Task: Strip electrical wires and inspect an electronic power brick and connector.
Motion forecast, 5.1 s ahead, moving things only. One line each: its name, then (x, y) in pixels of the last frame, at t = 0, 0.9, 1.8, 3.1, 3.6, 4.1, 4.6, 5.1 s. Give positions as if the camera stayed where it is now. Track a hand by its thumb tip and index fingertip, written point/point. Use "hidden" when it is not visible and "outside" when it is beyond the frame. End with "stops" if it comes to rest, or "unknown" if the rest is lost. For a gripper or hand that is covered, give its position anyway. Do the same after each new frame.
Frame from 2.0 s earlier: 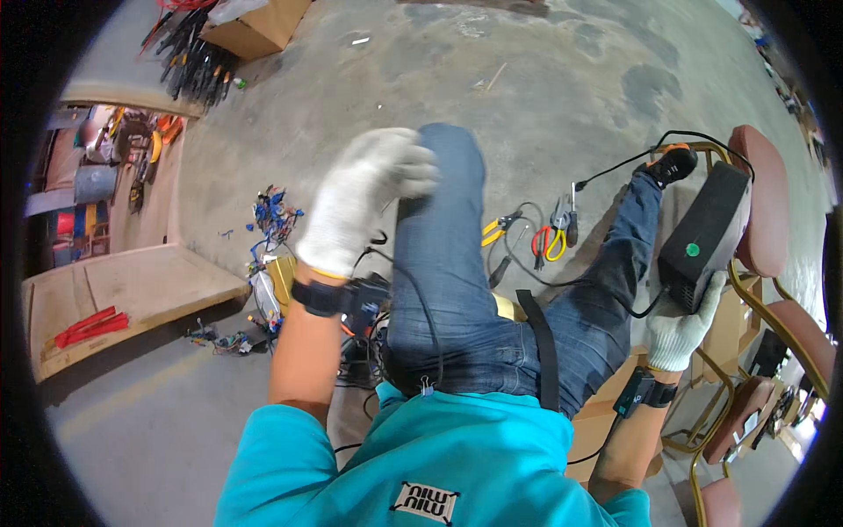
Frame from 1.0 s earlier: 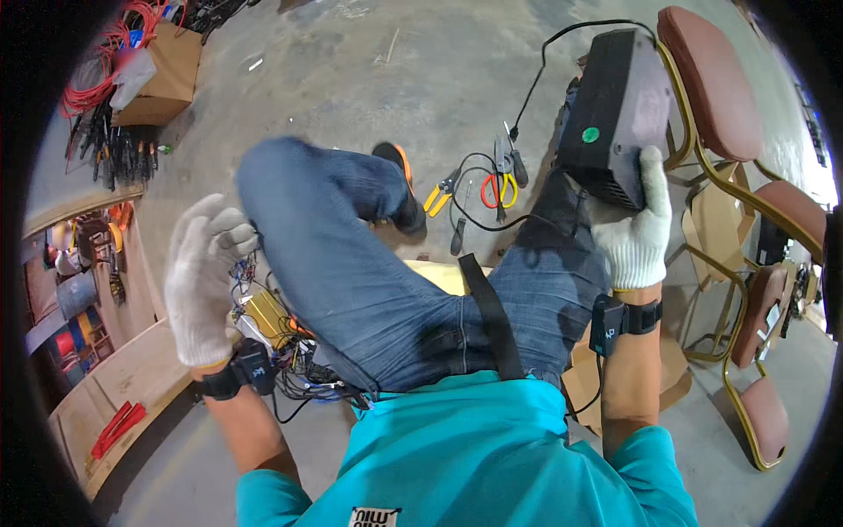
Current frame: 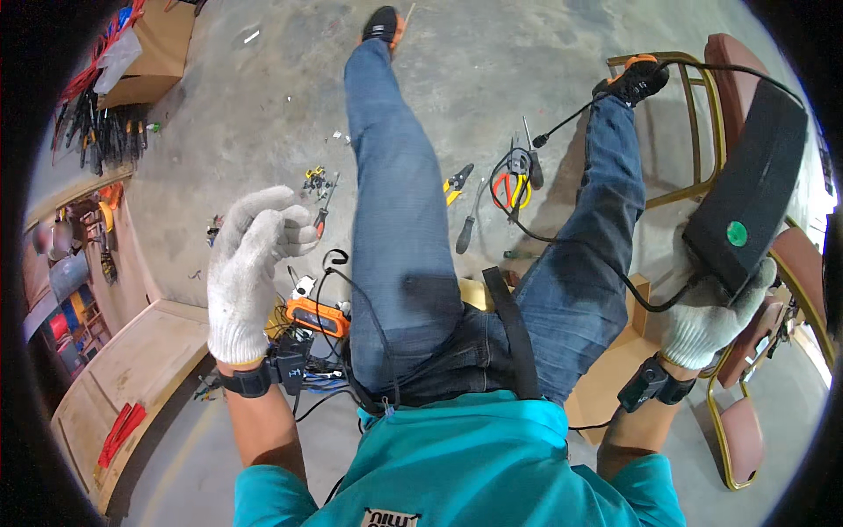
black power brick with cables: (748, 188) (577, 177) (498, 244) (556, 180) (581, 168) (593, 174) (595, 204) (642, 254)
left hand: (269, 212)/(287, 195) (379, 234)/(393, 200) (464, 240)/(467, 178) (531, 263)/(470, 188) (544, 274)/(479, 198) (545, 312)/(494, 225) (546, 330)/(498, 228) (582, 374)/(566, 259)
right hand: (763, 272)/(753, 233) (599, 260)/(595, 219) (513, 326)/(515, 248) (615, 260)/(581, 238) (643, 239)/(619, 220) (656, 243)/(636, 220) (643, 250)/(619, 224) (671, 301)/(638, 266)

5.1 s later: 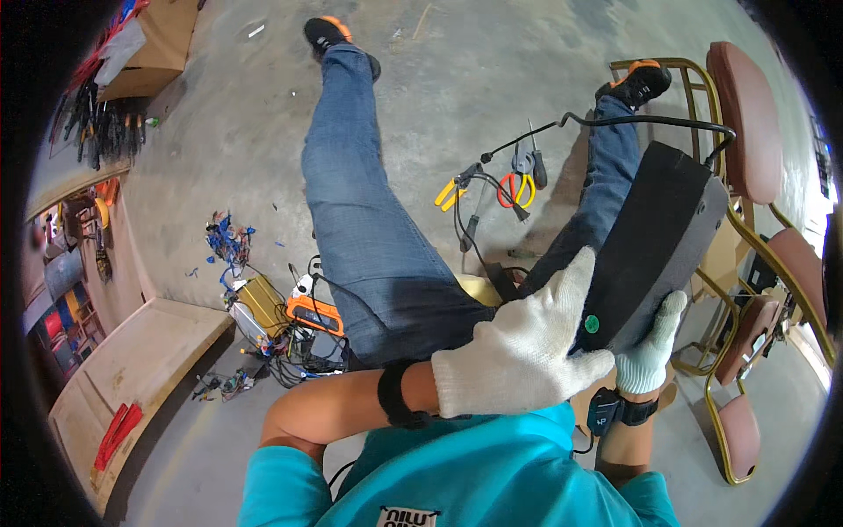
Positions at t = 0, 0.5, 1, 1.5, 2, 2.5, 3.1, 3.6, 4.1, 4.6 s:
black power brick with cables: (652, 250) (671, 251) (668, 249) (660, 246) (629, 233) (615, 229) (613, 238) (605, 236) (606, 235) (629, 246)
left hand: (599, 364)/(585, 253) (621, 369)/(598, 255) (621, 361)/(598, 252) (613, 353)/(600, 280) (591, 321)/(584, 238) (537, 314)/(564, 240) (532, 325)/(551, 249) (535, 327)/(548, 251) (527, 321)/(548, 249) (584, 331)/(585, 264)
right hand: (678, 296)/(645, 262) (696, 303)/(661, 269) (694, 301)/(658, 270) (682, 300)/(649, 267) (636, 292)/(627, 253) (612, 298)/(615, 238) (617, 304)/(611, 249) (615, 296)/(604, 247) (616, 293)/(602, 247) (647, 294)/(631, 271)

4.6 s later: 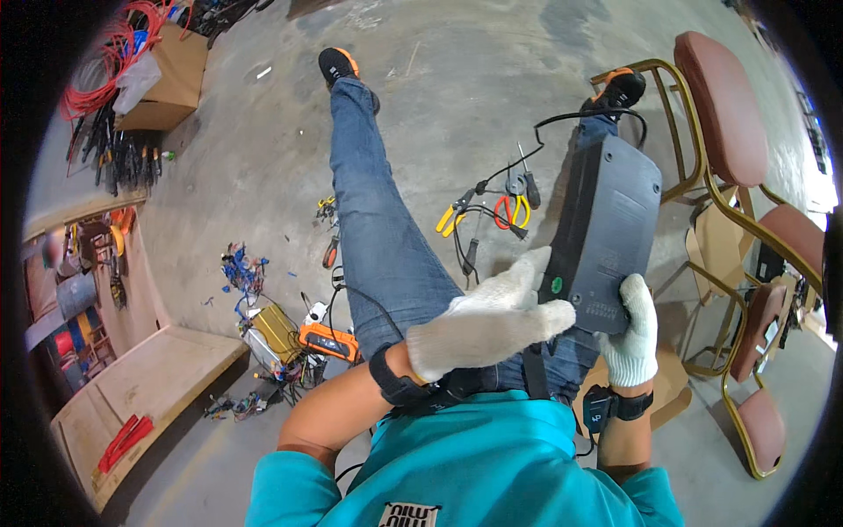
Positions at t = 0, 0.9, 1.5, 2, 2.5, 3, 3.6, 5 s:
black power brick with cables: (602, 235) (605, 232) (610, 234) (612, 232) (610, 229) (584, 227) (580, 229) (519, 202)
left hand: (563, 314)/(562, 256) (564, 308)/(557, 267) (572, 326)/(574, 269) (577, 309)/(551, 275) (582, 301)/(545, 273) (557, 288)/(554, 252) (549, 297)/(548, 253) (513, 182)/(525, 184)
right hand: (630, 280)/(613, 262) (630, 283)/(616, 260) (648, 279)/(628, 261) (647, 276)/(628, 258) (648, 273)/(629, 255) (598, 280)/(588, 238) (596, 282)/(589, 240) (544, 235)/(521, 215)

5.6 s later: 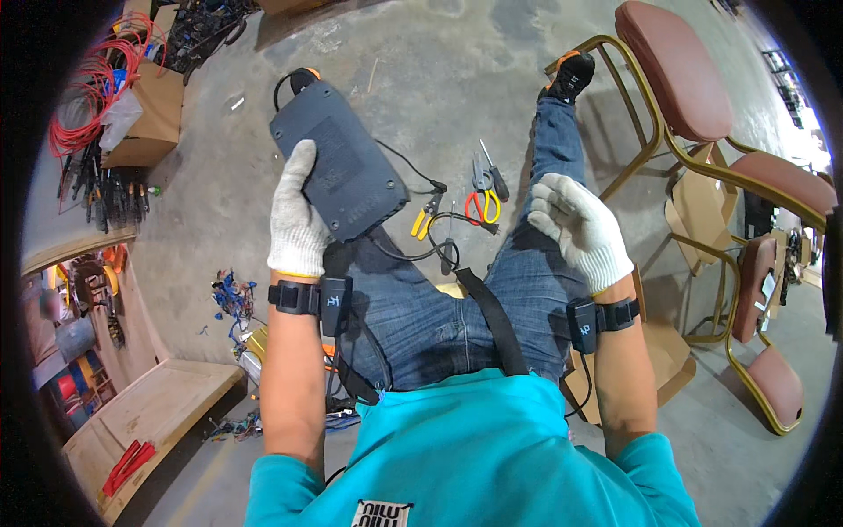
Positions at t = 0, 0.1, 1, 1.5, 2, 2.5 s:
black power brick with cables: (337, 161) (330, 165) (296, 169) (289, 166) (253, 207) (257, 164)
left hand: (312, 147)/(326, 137) (295, 153)/(310, 141) (251, 165)/(271, 155) (227, 169)/(271, 130) (221, 181)/(236, 183) (231, 149)/(243, 141)
right hand: (566, 180)/(548, 178) (572, 176)/(554, 173) (539, 164)/(527, 167) (545, 154)/(531, 158) (649, 182)/(644, 174) (491, 279)/(486, 278)

